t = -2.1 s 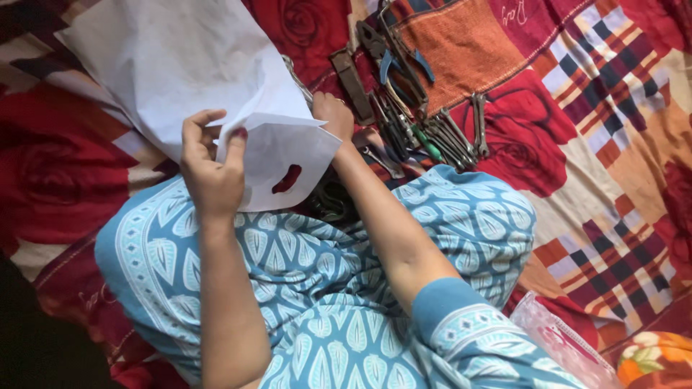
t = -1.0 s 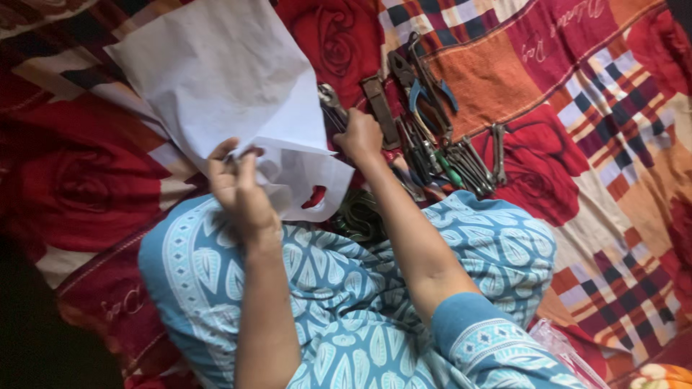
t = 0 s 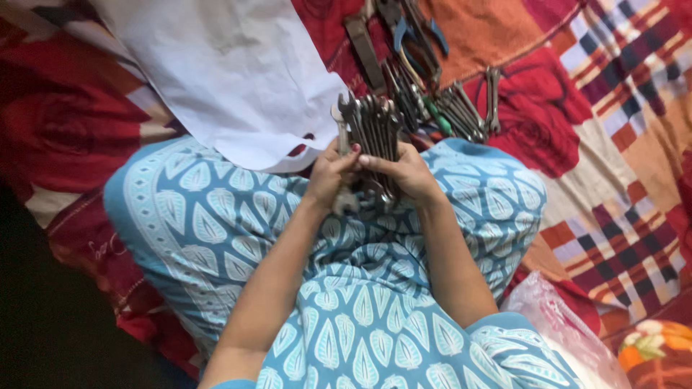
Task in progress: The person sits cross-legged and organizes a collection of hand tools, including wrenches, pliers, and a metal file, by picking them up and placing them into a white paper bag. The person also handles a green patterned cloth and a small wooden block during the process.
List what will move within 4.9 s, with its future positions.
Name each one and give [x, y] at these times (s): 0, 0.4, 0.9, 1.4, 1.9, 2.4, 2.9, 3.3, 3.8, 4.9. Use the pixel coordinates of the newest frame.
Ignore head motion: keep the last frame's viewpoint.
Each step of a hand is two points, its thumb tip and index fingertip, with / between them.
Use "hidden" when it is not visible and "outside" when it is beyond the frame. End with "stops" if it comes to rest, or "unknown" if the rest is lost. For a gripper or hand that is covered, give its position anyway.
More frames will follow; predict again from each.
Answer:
bunch of large wrenches: [370, 146] [364, 151] [360, 156] [354, 158] [354, 160] [353, 157] [346, 162] [344, 162] [340, 164] [317, 148]
left hand: [354, 143]/[362, 138] [341, 137]/[348, 138] [332, 125]/[359, 131] [327, 131]/[346, 143] [322, 132]/[344, 143] [318, 134]/[341, 145] [318, 133]/[353, 147] [318, 135]/[344, 146] [318, 135]/[348, 147] [345, 152]/[342, 147]
right hand: [365, 162]/[362, 156] [370, 148]/[360, 148] [364, 154]/[352, 150] [362, 153]/[353, 150] [364, 154]/[354, 149] [366, 150]/[353, 145] [360, 156]/[349, 148] [363, 152]/[353, 145] [363, 155]/[352, 146] [338, 199]/[333, 148]

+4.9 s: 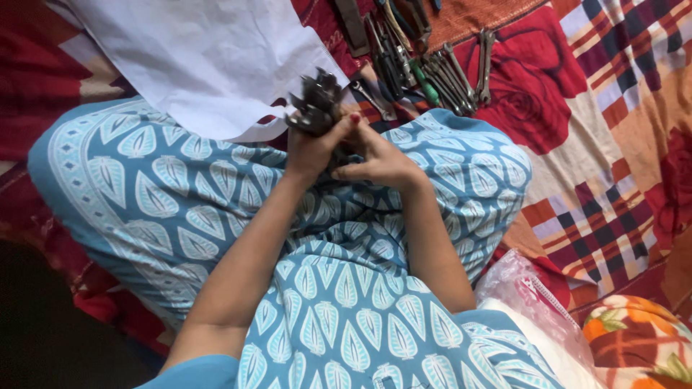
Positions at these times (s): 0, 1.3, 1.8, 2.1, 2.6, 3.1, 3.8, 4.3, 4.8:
white bag: [211, 59] [251, 60] outside outside outside [233, 29] stops
bunch of large wrenches: [319, 113] [341, 142] hidden hidden hidden hidden hidden hidden hidden
bunch of small wrenches: [450, 81] [450, 81] [450, 81] [450, 81] [450, 81] [470, 94] [465, 93] [464, 83] [365, 115]
left hand: [350, 121]/[347, 114] [205, 62]/[230, 26] [243, 102]/[264, 64] [257, 89]/[273, 53] [269, 100]/[292, 64] [313, 122]/[327, 106] [318, 111]/[328, 93] [324, 109]/[332, 96] [362, 114]/[369, 107]
right hand: [339, 173]/[336, 115] [331, 157]/[323, 145] [229, 42]/[229, 48] [226, 31]/[225, 38] [313, 133]/[308, 131] [486, 81]/[513, 73] [464, 112]/[475, 83] [459, 99]/[458, 95] [361, 136]/[363, 108]

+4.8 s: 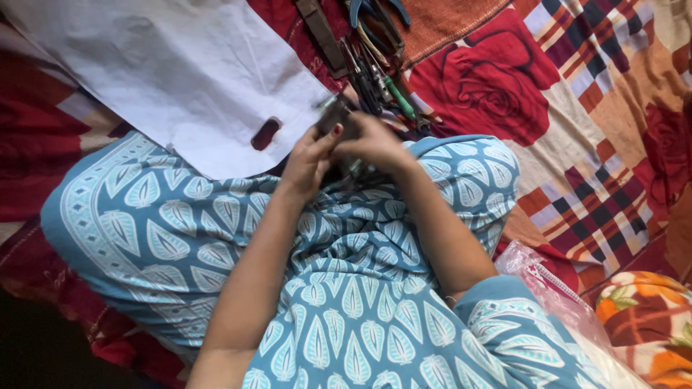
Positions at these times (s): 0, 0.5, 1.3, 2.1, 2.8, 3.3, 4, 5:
bunch of small wrenches: [337, 130] [316, 151] [304, 152] [312, 154] [313, 160] [315, 157] stops
left hand: [334, 130]/[340, 122] [312, 122]/[321, 131] [319, 146]/[316, 130] [327, 158]/[321, 145] [326, 159]/[323, 152] [320, 147]/[320, 143] [323, 148]/[323, 144] [322, 142]/[326, 137]
right hand: [336, 150]/[335, 124] [408, 97]/[419, 92] [333, 127]/[328, 135] [326, 139]/[323, 134] [331, 128]/[322, 132] [344, 111]/[327, 126] [339, 111]/[312, 129] [344, 107]/[312, 126]

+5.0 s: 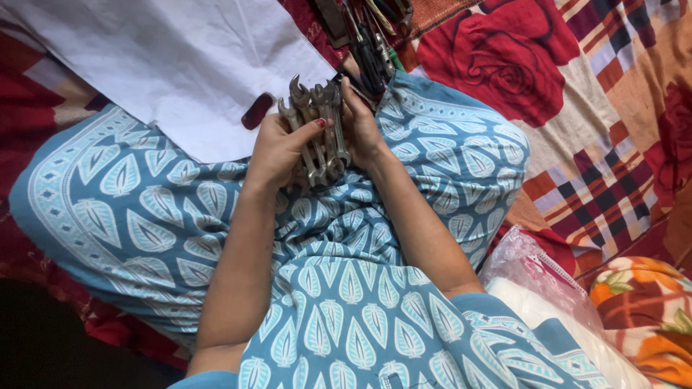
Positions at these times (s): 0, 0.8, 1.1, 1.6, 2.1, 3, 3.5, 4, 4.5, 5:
white bag: [184, 63] [184, 63] [184, 63] [184, 63] [183, 61] outside outside [189, 7] outside outside
bunch of small wrenches: [317, 132] [318, 130] [328, 130] [336, 132] [337, 128] hidden hidden hidden hidden hidden
left hand: [322, 120]/[327, 115] [301, 110]/[304, 99] [323, 132]/[329, 101] [295, 110]/[296, 84] [265, 113]/[271, 111] [221, 56]/[217, 18] [217, 44]/[209, 10] [242, 65]/[231, 33] [197, 52]/[180, 23] [269, 59]/[268, 42]
right hand: [348, 81]/[312, 100] [351, 80]/[314, 108] [351, 78]/[315, 103] [337, 96]/[323, 109] [330, 136]/[322, 124] [230, 22]/[232, 9] [292, 94]/[286, 75] [367, 100]/[371, 97] [222, 80]/[209, 64] [321, 132]/[324, 123]

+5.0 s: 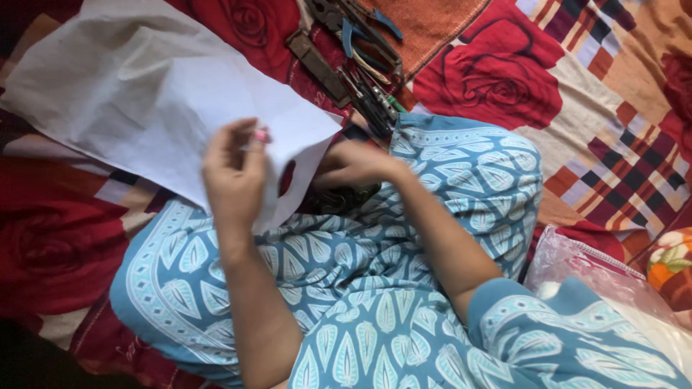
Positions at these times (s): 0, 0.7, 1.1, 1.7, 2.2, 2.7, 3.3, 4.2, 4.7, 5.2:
white bag: [173, 103] [206, 155] [206, 155] [206, 155] [206, 155] [206, 155] [206, 155] [206, 155] [206, 155] [214, 156]
bunch of screwdrivers: [371, 99] [363, 103] [343, 165] [332, 164] [325, 169] [319, 172] [216, 190] [288, 172] [325, 178] [346, 161]
left hand: [259, 139]/[256, 126] [328, 166]/[328, 159] [316, 152]/[332, 140] [297, 157]/[307, 143] [296, 149]/[323, 147] [291, 150]/[315, 147] [192, 177]/[189, 162] [303, 157]/[290, 151] [336, 176]/[307, 145] [297, 194]/[302, 187]
right hand: [326, 182]/[328, 173] [354, 126]/[375, 110] [338, 188]/[334, 167] [338, 170]/[334, 156] [342, 164]/[328, 148] [328, 172]/[324, 145] [292, 165]/[284, 162] [314, 176]/[312, 165] [311, 157]/[298, 157] [336, 157]/[332, 139]

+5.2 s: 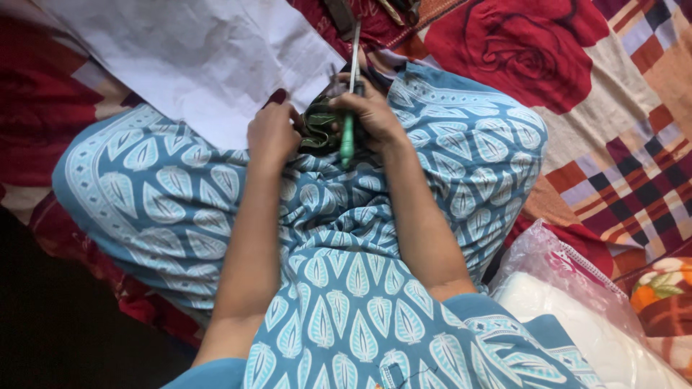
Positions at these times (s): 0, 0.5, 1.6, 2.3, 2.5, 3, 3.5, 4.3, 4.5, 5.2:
white bag: [195, 54] [186, 40] outside outside outside outside outside outside outside [174, 47]
bunch of screwdrivers: [349, 108] [341, 142] hidden hidden hidden hidden hidden hidden hidden hidden
flat brown metal file: [339, 16] [339, 16] [339, 16] [339, 16] outside [354, 48] [355, 66] stops
bunch of pliers with ring spanner: [400, 10] [400, 10] [400, 10] [400, 10] [400, 10] [400, 10] outside [388, 7] [373, 30] [293, 104]
left hand: [289, 132]/[296, 126] [244, 70]/[236, 64] [152, 28]/outside [197, 49]/[204, 2] [258, 75]/[277, 52] [284, 92]/[295, 74] [299, 85]/[301, 78] [305, 88]/[304, 73] [295, 72]/[293, 54] [305, 100]/[321, 83]
right hand: [339, 100]/[340, 80] [334, 160]/[312, 128] [177, 53]/[174, 30] [300, 20]/[299, 14] [329, 13]/outside [356, 84]/[375, 62] outside [376, 32]/[406, 19] [368, 54]/[371, 57] [320, 139]/[319, 111]

